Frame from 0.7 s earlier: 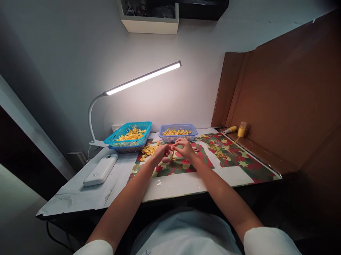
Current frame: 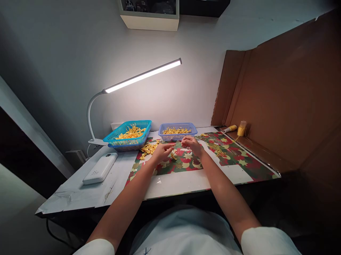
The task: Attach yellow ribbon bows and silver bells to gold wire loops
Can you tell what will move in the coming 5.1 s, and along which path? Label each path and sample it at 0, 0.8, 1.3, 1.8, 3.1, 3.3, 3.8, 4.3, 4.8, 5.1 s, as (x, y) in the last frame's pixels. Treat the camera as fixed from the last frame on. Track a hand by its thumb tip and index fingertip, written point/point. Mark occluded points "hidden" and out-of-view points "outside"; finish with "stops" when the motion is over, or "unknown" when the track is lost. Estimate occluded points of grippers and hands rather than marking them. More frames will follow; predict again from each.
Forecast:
yellow ribbon bow with bell on gold wire loop: (173, 155) (176, 154) (175, 153) (177, 155) (181, 157) stops
left hand: (172, 149)/(175, 147) (172, 151)/(174, 153) (172, 150)/(175, 152) (176, 153)/(176, 155) (187, 148)/(187, 149) (188, 151)/(187, 151) (187, 149)/(186, 151) (190, 151)/(187, 152) (185, 151)/(183, 153) (184, 151)/(181, 152)
right hand: (182, 141)/(183, 144) (190, 133)/(189, 133) (192, 132)/(190, 133) (189, 134)/(190, 135) (189, 131)/(190, 135) (188, 132)/(189, 135) (187, 132)/(188, 136) (188, 131)/(189, 135) (186, 142)/(184, 137) (182, 150)/(181, 152)

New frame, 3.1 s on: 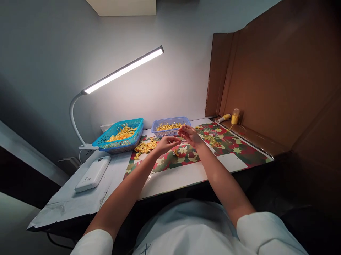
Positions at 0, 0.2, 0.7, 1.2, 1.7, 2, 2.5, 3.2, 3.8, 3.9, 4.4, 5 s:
left hand: (180, 143)/(181, 144) (182, 146)/(181, 146) (181, 144)/(180, 146) (184, 146)/(182, 147) (179, 146)/(177, 148) (178, 146)/(176, 147) (177, 147)/(176, 149) (177, 150)/(177, 151) (177, 148)/(177, 149) (178, 146)/(178, 146) (181, 147)/(180, 146) (180, 149)/(179, 147)
right hand: (180, 126)/(182, 129) (179, 126)/(181, 130) (178, 127)/(180, 130) (180, 125)/(182, 129) (179, 136)/(178, 132) (176, 145)/(175, 147) (178, 142)/(177, 144) (179, 137)/(178, 139) (179, 135)/(178, 138) (179, 136)/(178, 138) (180, 134)/(179, 137) (182, 133)/(181, 135)

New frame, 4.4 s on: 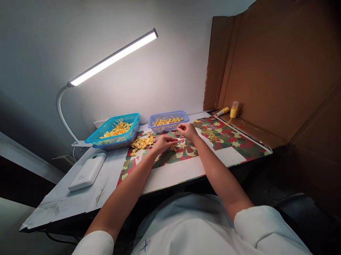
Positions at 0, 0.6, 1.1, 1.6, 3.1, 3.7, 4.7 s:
left hand: (179, 142)/(177, 141) (178, 144)/(177, 142) (177, 144)/(177, 142) (176, 143)/(175, 140) (174, 150)/(174, 147) (174, 145)/(175, 145) (177, 148)/(175, 147)
right hand: (178, 129)/(177, 131) (179, 127)/(179, 130) (185, 128)/(183, 131) (175, 142)/(173, 142) (177, 144)/(177, 145) stops

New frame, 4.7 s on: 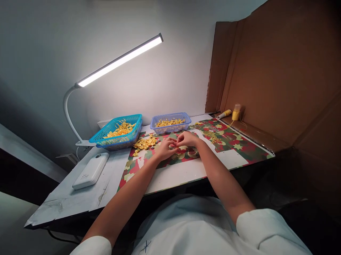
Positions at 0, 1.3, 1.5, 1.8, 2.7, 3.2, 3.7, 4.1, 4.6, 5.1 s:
red thread snips: (183, 138) (183, 138) (183, 138) (183, 138) (183, 138) (185, 137) (187, 125) (188, 133) (182, 141) (183, 141)
left hand: (179, 149)/(177, 148) (173, 149)/(174, 150) (174, 148)/(174, 149) (175, 147)/(174, 148) (175, 142)/(176, 141) (173, 139)/(173, 142) (172, 140)/(170, 142) (174, 140)/(173, 143) (176, 142)/(174, 143) (176, 143)/(175, 144)
right hand: (178, 146)/(179, 147) (178, 143)/(180, 143) (178, 142)/(180, 142) (179, 140)/(179, 141) (178, 132)/(177, 133) (185, 138)/(187, 137) (188, 122)/(186, 128) (187, 132)/(190, 140) (184, 141)/(191, 146) (184, 141)/(190, 146)

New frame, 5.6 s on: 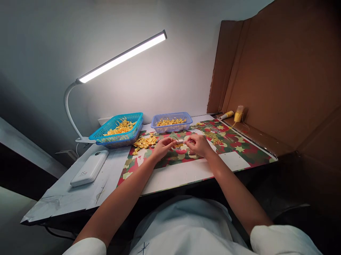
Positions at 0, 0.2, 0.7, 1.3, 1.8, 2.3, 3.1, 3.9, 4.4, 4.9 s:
yellow ribbon bow with bell on gold wire loop: (177, 146) (178, 145) (185, 150) (185, 150) (185, 147) (172, 136) (174, 137) (174, 137) (174, 136) (176, 139)
red thread snips: (183, 142) (182, 142) (184, 143) (199, 145) (200, 145) stops
left hand: (178, 142)/(176, 144) (177, 142)/(176, 144) (177, 142)/(177, 144) (178, 145)/(177, 141) (182, 146)/(182, 147) (172, 137)/(172, 135) (173, 137)/(173, 136) (174, 137)/(172, 136) (174, 137)/(175, 141) (177, 140)/(176, 144)
right hand: (185, 142)/(187, 145) (185, 142)/(188, 145) (186, 142)/(190, 147) (201, 142)/(205, 146) (188, 152)/(191, 149) (176, 140)/(177, 140) (177, 141)/(177, 142) (176, 142)/(179, 147) (179, 141)/(177, 143) (178, 141)/(176, 140)

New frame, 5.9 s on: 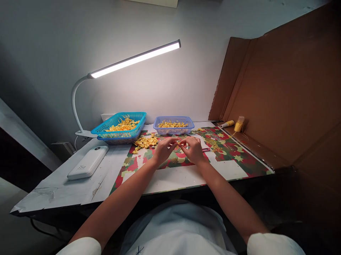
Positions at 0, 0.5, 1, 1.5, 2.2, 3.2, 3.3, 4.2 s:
red thread snips: (205, 150) (205, 150) (205, 150) (205, 150) (205, 150) (200, 151) (200, 149) (188, 146)
right hand: (180, 144)/(180, 145) (178, 144)/(181, 146) (180, 142)/(181, 145) (180, 146)/(181, 151) (181, 146)/(183, 150) (200, 152)/(203, 150) (200, 150)/(204, 150) (190, 150)/(190, 148)

